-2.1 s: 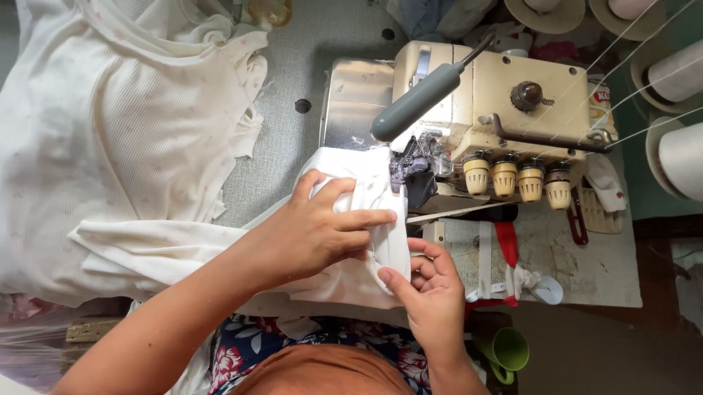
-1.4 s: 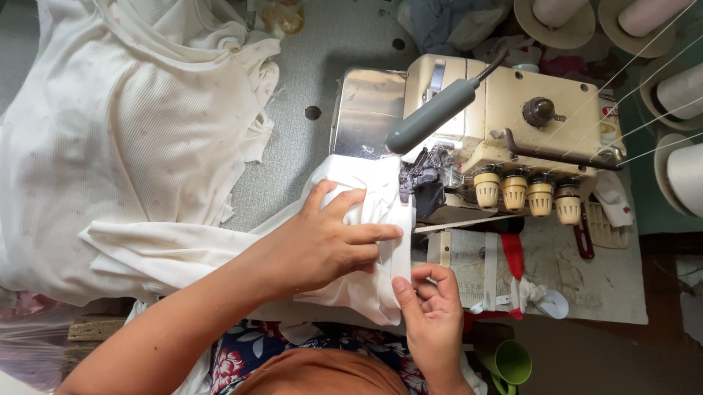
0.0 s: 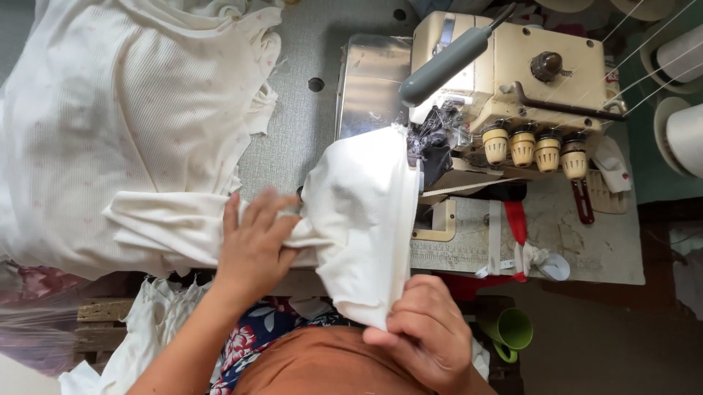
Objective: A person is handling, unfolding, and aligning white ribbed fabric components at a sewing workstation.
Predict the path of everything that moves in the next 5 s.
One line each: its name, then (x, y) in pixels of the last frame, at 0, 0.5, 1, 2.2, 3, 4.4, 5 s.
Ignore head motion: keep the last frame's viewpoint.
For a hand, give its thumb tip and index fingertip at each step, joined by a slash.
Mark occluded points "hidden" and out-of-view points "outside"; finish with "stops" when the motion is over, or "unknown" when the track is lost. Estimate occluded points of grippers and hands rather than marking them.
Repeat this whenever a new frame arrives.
white ribbed garment: (346, 225) (353, 213) (366, 127) (337, 147) (340, 168) (341, 218) (348, 208)
left hand: (295, 245)/(294, 224) (293, 239)/(307, 218) (311, 116)/(311, 90) (314, 85)/(339, 60) (278, 209)/(292, 217) (248, 326)/(243, 317) (365, 231)/(360, 218)
right hand: (365, 334)/(390, 328) (395, 334)/(418, 334) (409, 229)/(426, 225) (442, 191)/(436, 171) (442, 173)/(429, 162) (361, 314)/(358, 292) (418, 309)/(410, 308)

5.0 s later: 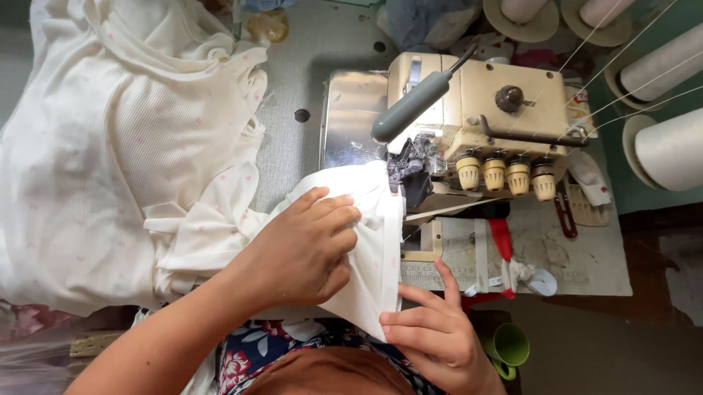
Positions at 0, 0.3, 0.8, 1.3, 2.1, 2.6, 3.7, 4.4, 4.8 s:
white ribbed garment: (324, 241) (317, 225) (311, 218) (324, 196) (305, 199) (315, 175) (300, 196) (303, 191) (292, 175)
left hand: (341, 262)/(337, 249) (359, 262)/(347, 246) (372, 258)/(366, 235) (351, 188)/(353, 192) (349, 254)/(363, 234) (318, 191)/(331, 183) (369, 239)/(374, 226) (368, 233)/(379, 214) (361, 167)/(367, 161)
right hand: (394, 335)/(386, 335) (400, 329)/(390, 330) (403, 294)/(398, 300) (396, 251)/(392, 245) (404, 333)/(394, 322) (393, 217)/(390, 216) (405, 259)/(388, 250) (402, 254)/(396, 253) (374, 224)/(371, 218)

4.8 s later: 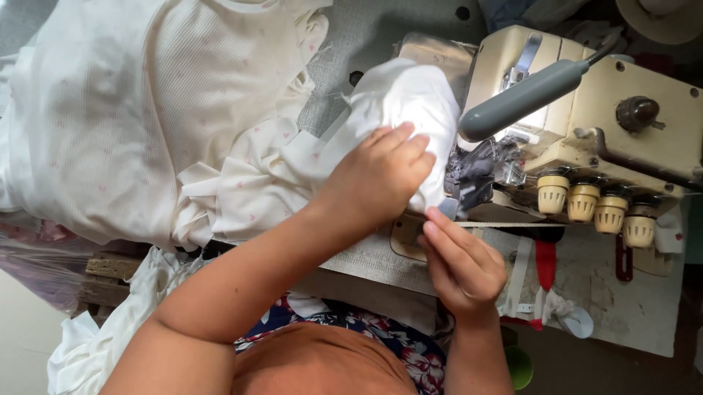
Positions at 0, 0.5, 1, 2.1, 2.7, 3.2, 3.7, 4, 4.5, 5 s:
white ribbed garment: (341, 154) (322, 236) (337, 258) (295, 235) (305, 249) (308, 244) (216, 134) (181, 93) stops
white fabric strip: hidden hidden hidden hidden hidden hidden (348, 286) (348, 286) (330, 290) (312, 322)
left hand: (421, 162)/(429, 155) (426, 304)/(410, 274) (351, 238)/(356, 235) (333, 297)/(343, 242) (375, 326)/(392, 254) (359, 316)/(382, 265) unknown
right hand: (422, 233)/(421, 227) (455, 235)/(472, 238) (477, 274)/(487, 261) (408, 312)/(417, 306) (406, 310)/(401, 317) (402, 308)/(399, 306) (475, 333)/(469, 328) (437, 307)/(438, 299) (428, 337)/(431, 333) (387, 336)/(382, 329)

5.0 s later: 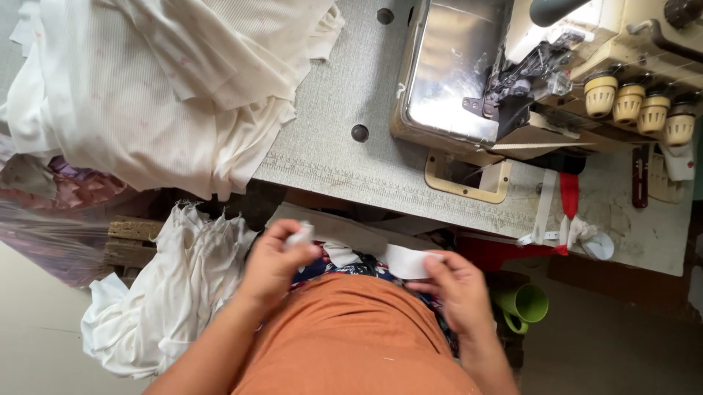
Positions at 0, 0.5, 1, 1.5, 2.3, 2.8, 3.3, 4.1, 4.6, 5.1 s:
white ribbed garment: hidden hidden hidden hidden hidden hidden (173, 272) (311, 14) (346, 49) (335, 60)
white fabric strip: (357, 255) (412, 268) (483, 190) (502, 122) (491, 114) (496, 172) (486, 188) (467, 219) (468, 221) (480, 152)
left hand: (313, 251)/(298, 232) (422, 257)/(432, 240) (472, 173)/(464, 178) (489, 93)/(480, 97) (480, 47)/(478, 43) (331, 253)/(332, 255) (162, 265)/(167, 264) outside (505, 51)/(514, 42) (412, 148)/(413, 121)
right hand: (430, 261)/(424, 257) (418, 278)/(414, 265) (505, 198)/(504, 188) (531, 122)/(542, 127) (526, 113)/(541, 120) (511, 144)/(507, 149) (281, 263)/(260, 217) (494, 146)/(488, 160) (470, 164)/(471, 164) (493, 171)/(505, 155)

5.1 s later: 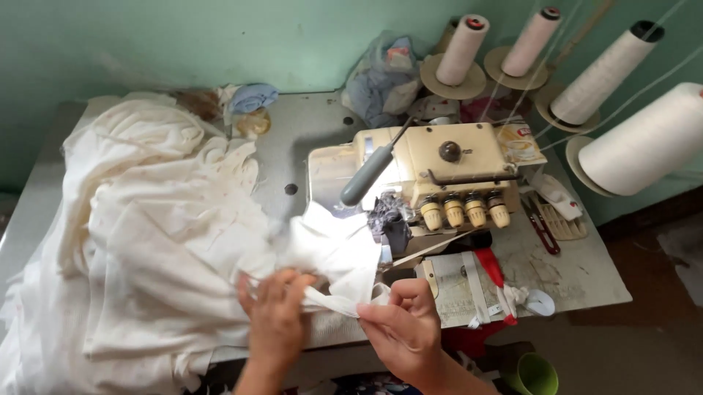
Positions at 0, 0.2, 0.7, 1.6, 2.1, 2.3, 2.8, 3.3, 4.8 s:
white ribbed garment: (242, 258) (242, 264) (245, 263) (245, 263) (245, 263) (245, 263) (245, 263) (262, 262) (266, 257)
white fabric strip: (346, 304) (356, 344) (392, 316) (375, 326) (379, 298) (385, 284) (368, 285) (377, 270) (396, 287)
left hand: (313, 305)/(305, 286) (252, 307)/(272, 274) (391, 325)/(382, 323) (335, 329)/(332, 323) (349, 262)/(353, 252) (374, 234)/(374, 237) (374, 229)/(367, 234) (368, 216)/(359, 209) (360, 315)/(370, 315)
right hand: (360, 314)/(356, 305) (362, 326)/(366, 324) (427, 320)/(436, 295) (405, 353)/(416, 333) (415, 309)/(420, 298) (412, 297)/(414, 290) (385, 296)/(388, 288) (402, 288)/(411, 277) (395, 347)/(395, 352)

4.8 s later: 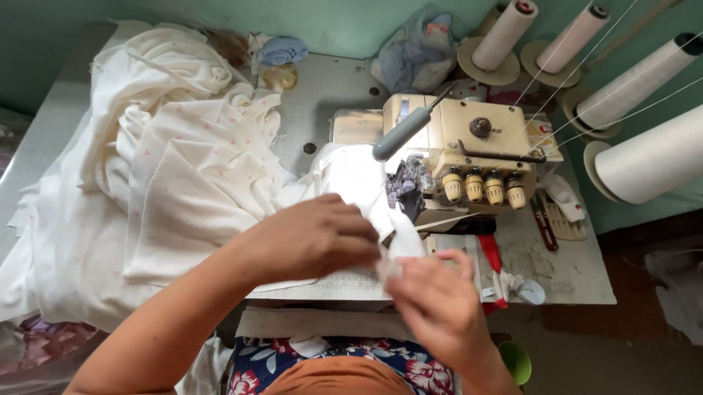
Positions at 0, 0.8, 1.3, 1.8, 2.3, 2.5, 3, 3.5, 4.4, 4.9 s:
white ribbed garment: (275, 203) (264, 217) (285, 218) (290, 223) (291, 226) (301, 246) (304, 238) (311, 216) (326, 249) (326, 169)
white fabric strip: (401, 241) (405, 248) (380, 246) (377, 261) (364, 250) (391, 246) (393, 245) (398, 215) (395, 252) (394, 210)
left hand: (363, 262)/(373, 264) (309, 178)/(313, 176) (349, 287)/(375, 283) (349, 329)/(342, 334) (332, 323)/(325, 320) (360, 257)/(355, 254) (380, 239)/(360, 236) (384, 258)/(369, 247) (318, 246)/(307, 225) (309, 153)/(311, 134)
right hand: (392, 297)/(391, 300) (424, 313)/(422, 305) (367, 295)/(367, 298) (399, 284)/(394, 260) (356, 295)/(349, 280) (378, 313)/(384, 309) (394, 311)/(402, 310) (399, 248)/(400, 233) (386, 325)/(401, 325) (386, 238)/(392, 235)

